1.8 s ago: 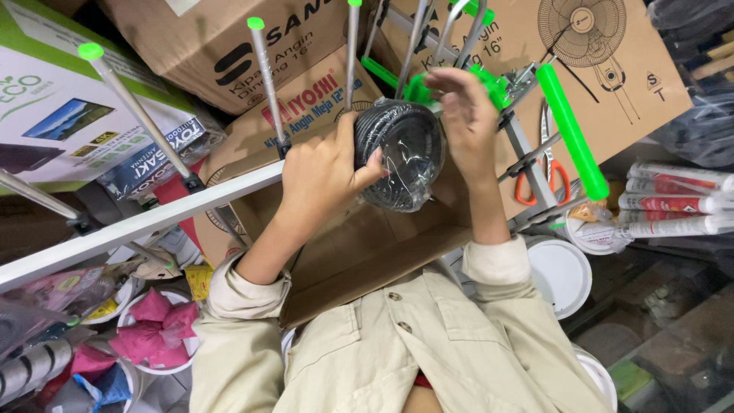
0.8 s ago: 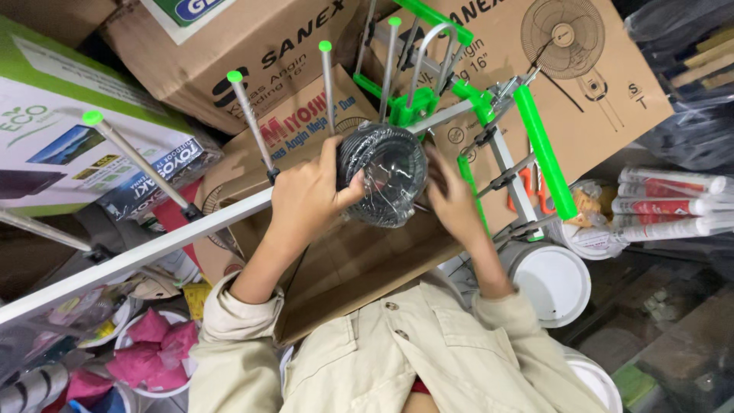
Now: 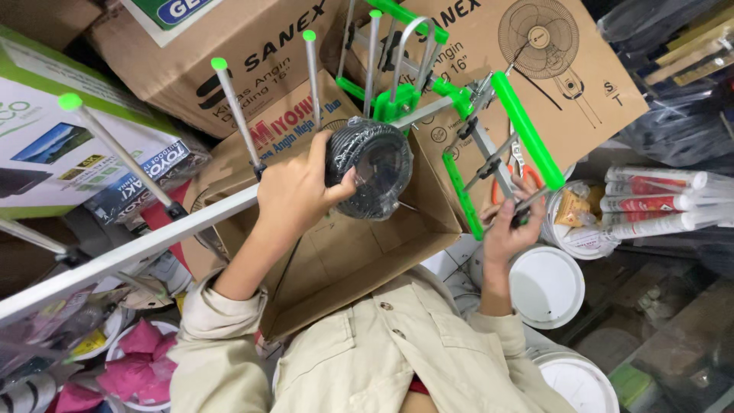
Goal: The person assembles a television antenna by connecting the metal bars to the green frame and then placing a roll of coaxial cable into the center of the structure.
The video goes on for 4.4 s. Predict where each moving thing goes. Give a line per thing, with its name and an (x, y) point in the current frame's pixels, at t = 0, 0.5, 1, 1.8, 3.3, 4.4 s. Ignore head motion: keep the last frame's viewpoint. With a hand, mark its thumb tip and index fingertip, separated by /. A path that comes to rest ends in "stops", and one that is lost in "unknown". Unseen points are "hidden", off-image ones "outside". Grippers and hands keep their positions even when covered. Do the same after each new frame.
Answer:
silver TV antenna with green fittings: (321, 163) (334, 169) (335, 182) (330, 183) (326, 188) (326, 197)
wrapped roll of black coaxial cable: (369, 169) (389, 175) (388, 187) (382, 184) (363, 190) (361, 191)
left hand: (355, 171)/(325, 134) (371, 184)/(342, 133) (365, 185)/(345, 147) (352, 174)/(342, 150) (345, 200)/(318, 166) (340, 190)/(317, 174)
right hand: (512, 199)/(528, 189) (597, 193)/(609, 190) (590, 183)/(605, 172) (548, 225)/(545, 228) (369, 232)/(372, 191) (361, 253)/(352, 203)

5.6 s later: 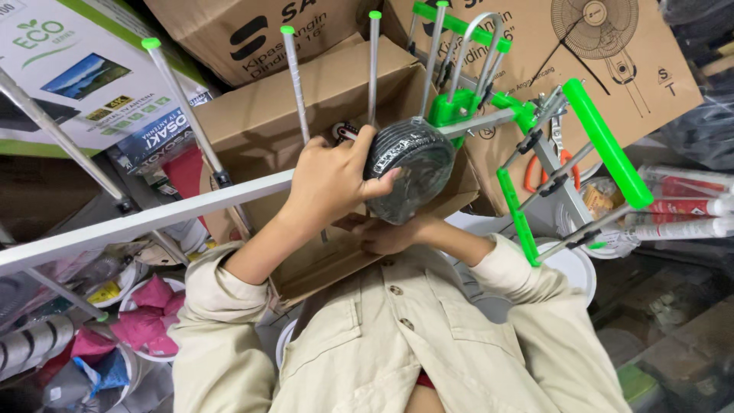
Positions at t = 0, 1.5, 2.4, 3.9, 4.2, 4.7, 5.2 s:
silver TV antenna with green fittings: (372, 158) (351, 142) (348, 135) (345, 142) (345, 146) (340, 156) (343, 158)
wrapped roll of black coaxial cable: (408, 170) (398, 152) (388, 153) (385, 160) (383, 163) (384, 168) (385, 169)
long black zip tie: hidden (338, 244) (338, 244) (448, 251) (441, 231) (515, 240) (538, 247)
open Miyoshi cardboard box: (344, 201) (365, 219) stops
left hand: (398, 175)/(366, 140) (378, 156)/(346, 107) (368, 155)/(340, 107) (371, 151)/(341, 120) (367, 153)/(340, 127) (364, 164)/(340, 138) (371, 169)/(344, 142)
right hand: (365, 247)/(347, 232) (443, 251)/(426, 235) (415, 194)/(413, 181) (468, 242)/(463, 236) (511, 213)/(514, 206) (624, 229)/(604, 219) (647, 276)/(727, 335)

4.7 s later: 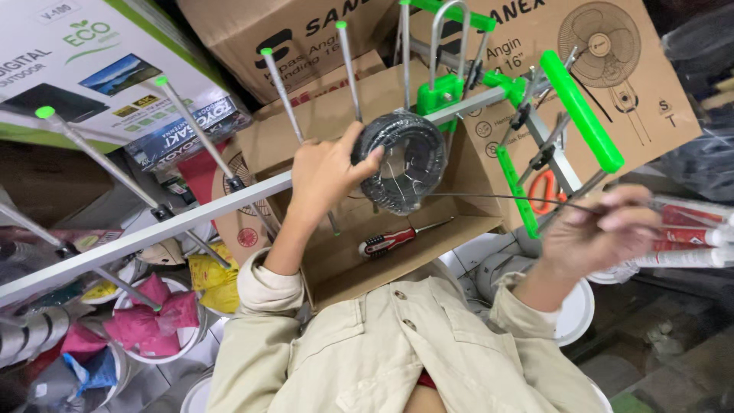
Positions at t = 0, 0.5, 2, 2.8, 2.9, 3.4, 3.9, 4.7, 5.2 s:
wrapped roll of black coaxial cable: (400, 161) (402, 162) (403, 164) (405, 162) (405, 162) (403, 162) (414, 160) (415, 156) (411, 154)
long black zip tie: (533, 200) (550, 223) (513, 232) (470, 246) (459, 240) (451, 229) (489, 242) (457, 214) (456, 193)
left hand: (382, 155)/(361, 131) (389, 160)/(364, 135) (390, 165)/(365, 140) (397, 169)/(367, 142) (399, 173)/(369, 143) (399, 184)/(369, 149) (414, 183)/(390, 147) (412, 182)/(390, 143) (414, 175)/(400, 149)
right hand: (629, 224)/(610, 216) (651, 277)/(729, 334) (566, 294)/(565, 273) (406, 196)/(407, 188) (403, 193)/(404, 186) (406, 194)/(414, 185) (417, 191)/(428, 187) (419, 208)/(431, 194) (421, 191)/(424, 185)

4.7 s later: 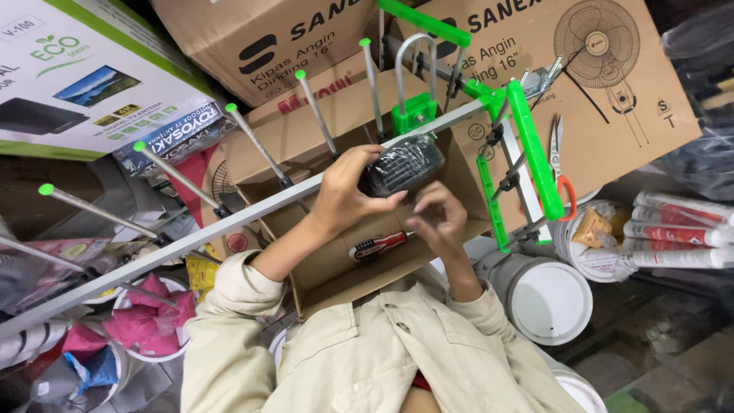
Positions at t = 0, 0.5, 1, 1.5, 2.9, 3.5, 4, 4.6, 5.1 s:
silver TV antenna with green fittings: (338, 170) (340, 164) (345, 176) (342, 188) (364, 171) (364, 172) (371, 167) stops
wrapped roll of black coaxial cable: (403, 166) (400, 163) (398, 184) (386, 220) (415, 260) (405, 249) (392, 226) (404, 216) (390, 219)
long black zip tie: (442, 229) (442, 206) hidden hidden (475, 270) (380, 216) (420, 249) (381, 200) (422, 238)
left hand: (400, 193)/(377, 154) (402, 186)/(387, 160) (407, 204)/(401, 175) (384, 180)/(380, 170) (383, 213)/(390, 208) (335, 172)/(346, 157) (346, 164)/(355, 146) (352, 162)/(356, 121) (356, 159)/(372, 131)
right hand: (408, 218)/(421, 203) (412, 199)/(414, 193) (415, 194)/(426, 184) (391, 228)/(397, 193) (420, 282)/(406, 263) (413, 273)/(389, 255) (401, 253)/(377, 242) (408, 254)/(381, 243) (399, 248)/(377, 237)

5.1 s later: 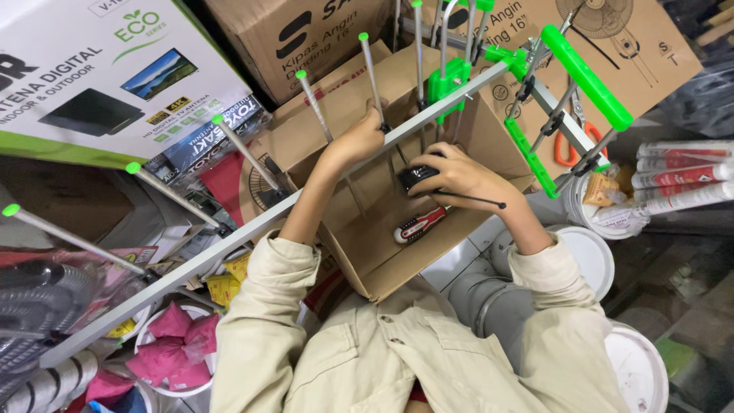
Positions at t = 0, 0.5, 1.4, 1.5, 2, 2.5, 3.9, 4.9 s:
silver TV antenna with green fittings: (389, 140) (388, 140) (386, 141) (387, 145) (387, 144) (391, 142) (428, 113) (416, 123)
wrapped roll of black coaxial cable: (424, 176) (428, 182) (425, 168) (424, 169) (416, 161) (440, 171) (448, 143) (418, 153)
long black zip tie: (453, 195) (447, 198) (462, 186) (456, 181) (423, 160) (423, 149) (474, 140) (426, 131)
left hand: (373, 132)/(385, 104) (369, 131)/(388, 107) (365, 132)/(372, 113) (364, 138)/(369, 119) (367, 149)/(375, 133) (355, 144)/(363, 134) (410, 130)/(412, 125) (405, 127)/(410, 127)
right hand: (437, 203)/(413, 194) (441, 208)/(420, 200) (438, 193)/(418, 179) (437, 191)/(418, 176) (428, 173)/(416, 153) (451, 172)/(453, 157) (476, 157)/(476, 148) (434, 139)/(435, 128)

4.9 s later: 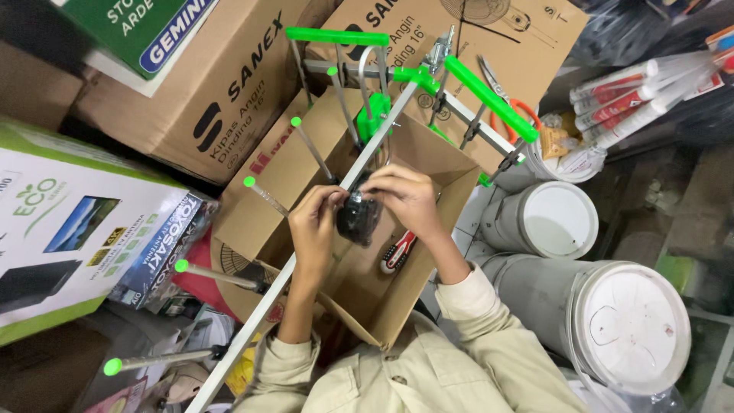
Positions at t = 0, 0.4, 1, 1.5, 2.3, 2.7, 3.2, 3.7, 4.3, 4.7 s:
silver TV antenna with green fittings: (347, 184) (339, 192) (341, 193) (343, 195) (343, 190) (339, 197) (336, 207) (341, 199) stops
wrapped roll of black coaxial cable: (359, 216) (355, 217) (357, 221) (358, 226) (361, 221) (359, 228) (374, 238) (388, 222) (393, 213) (400, 214)
long black zip tie: (358, 193) (354, 201) (355, 207) (353, 212) (355, 208) (356, 211) (360, 202) (367, 193) (371, 189) (365, 199)
left hand: (337, 196)/(341, 195) (340, 199)/(333, 185) (344, 199)/(336, 183) (346, 201)/(339, 185) (350, 197)/(344, 178) (338, 203)/(342, 179) (331, 223)/(335, 207) (386, 245)/(374, 200) (386, 253)/(378, 210) (349, 275)/(349, 259)
right hand: (369, 196)/(365, 187) (365, 200)/(364, 189) (363, 215)/(362, 204) (362, 215)/(359, 207) (362, 212)/(365, 205) (365, 210)/(372, 207) (372, 206)/(379, 203) (381, 188)/(382, 181) (385, 200)/(398, 183) (395, 220)/(401, 183)

